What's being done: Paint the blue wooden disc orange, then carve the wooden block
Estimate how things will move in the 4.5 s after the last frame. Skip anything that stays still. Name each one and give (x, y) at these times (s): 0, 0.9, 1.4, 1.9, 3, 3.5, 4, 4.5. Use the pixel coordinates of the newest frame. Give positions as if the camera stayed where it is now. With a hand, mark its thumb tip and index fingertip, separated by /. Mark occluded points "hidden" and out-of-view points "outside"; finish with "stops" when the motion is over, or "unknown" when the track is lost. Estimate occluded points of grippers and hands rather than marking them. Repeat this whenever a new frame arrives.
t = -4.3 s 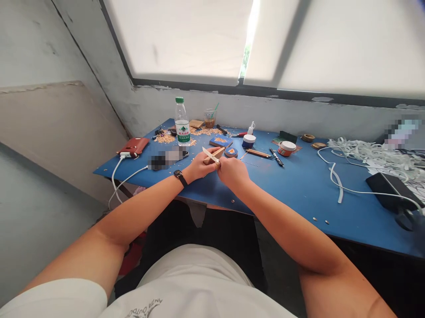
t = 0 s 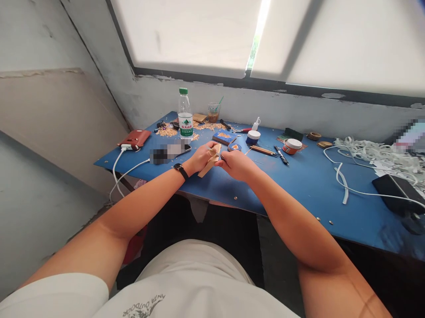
red-handled knife: (221, 157) (222, 158) (224, 156) (225, 160) (225, 157) (226, 158) (226, 158) (232, 153)
right hand: (213, 162)/(220, 164) (212, 165)/(222, 168) (219, 158)/(222, 165) (217, 162)/(226, 170) (220, 157)/(227, 164) (219, 159)/(227, 166) (220, 159)/(228, 167) (219, 157)/(232, 164)

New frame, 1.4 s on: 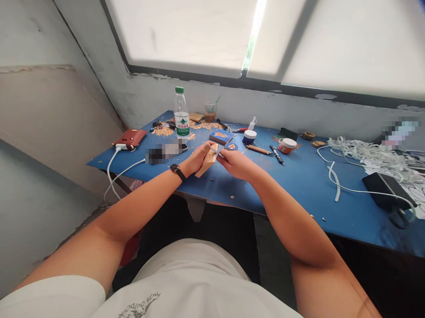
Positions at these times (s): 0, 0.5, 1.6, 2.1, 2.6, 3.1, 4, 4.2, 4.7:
red-handled knife: (220, 155) (222, 160) (222, 156) (222, 157) (223, 158) (229, 153) (224, 161) (224, 160) (225, 156)
left hand: (214, 142)/(215, 150) (217, 148)/(216, 149) (215, 143)/(212, 152) (215, 144)/(214, 151) (219, 150)/(216, 153) (218, 142)/(212, 152) (220, 152)/(218, 153) (217, 155)/(217, 153) (219, 146)/(215, 153)
right hand: (216, 158)/(219, 165) (214, 161)/(222, 169) (216, 157)/(223, 163) (216, 159)/(224, 165) (217, 159)/(224, 167) (216, 157)/(228, 163) (215, 166)/(224, 169) (216, 164)/(225, 169) (218, 160)/(227, 163)

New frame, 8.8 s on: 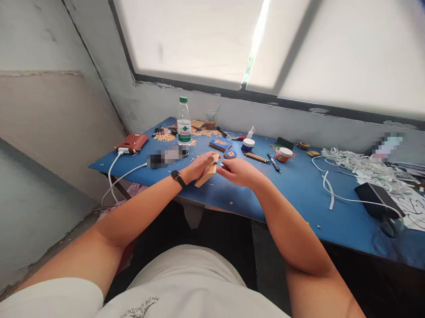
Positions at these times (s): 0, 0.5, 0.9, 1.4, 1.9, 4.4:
red-handled knife: (222, 165) (225, 166) (225, 167) (226, 166) (226, 164) (231, 148)
left hand: (219, 153)/(217, 162) (221, 156)/(217, 164) (220, 158)/(215, 164) (221, 160)/(214, 163) (223, 155)/(212, 162) (217, 140)/(215, 161)
right hand: (213, 168)/(224, 176) (215, 169)/(221, 172) (216, 168)/(225, 177) (220, 167)/(229, 175) (215, 166)/(228, 173) (223, 134)/(226, 140)

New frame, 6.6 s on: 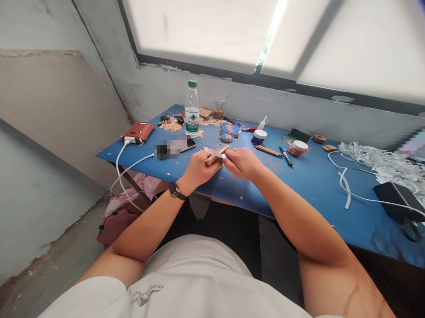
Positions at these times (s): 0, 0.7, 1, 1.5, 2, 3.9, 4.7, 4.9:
plain wooden block: hidden (214, 158) (214, 156) (215, 156) (214, 158) (221, 164) (210, 162) (210, 162)
red-handled knife: (224, 156) (227, 154) (227, 152) (229, 151) (232, 152) (226, 150) (222, 153) (222, 152)
right hand: (219, 159)/(225, 165) (222, 156)/(227, 160) (224, 154)/(229, 158) (228, 152)/(232, 157) (230, 153)/(234, 155) (222, 151)/(228, 162) (218, 154)/(223, 163) (220, 154)/(224, 163)

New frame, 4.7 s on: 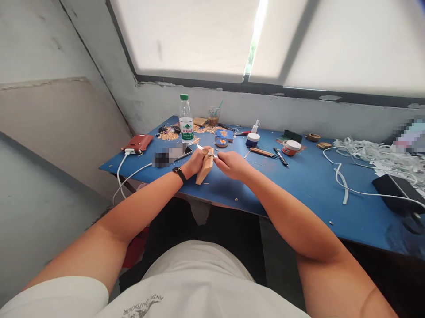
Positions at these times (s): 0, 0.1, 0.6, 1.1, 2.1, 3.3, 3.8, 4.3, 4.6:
red-handled knife: (216, 157) (216, 157) (217, 156) (218, 156) (216, 157) (217, 158) (217, 157) (220, 162) (223, 166)
left hand: (216, 147)/(208, 155) (216, 147)/(209, 156) (216, 146)/(209, 157) (215, 148)/(208, 157) (209, 137)/(208, 156) (212, 141)/(207, 155) (216, 150)/(208, 158) unknown
right hand: (212, 158)/(218, 167) (214, 158)/(219, 167) (213, 157)/(221, 165) (215, 159)/(220, 165) (212, 149)/(214, 161) (236, 118)/(225, 147) (238, 114)/(224, 145) (262, 135)/(236, 147) (252, 173)/(231, 175)

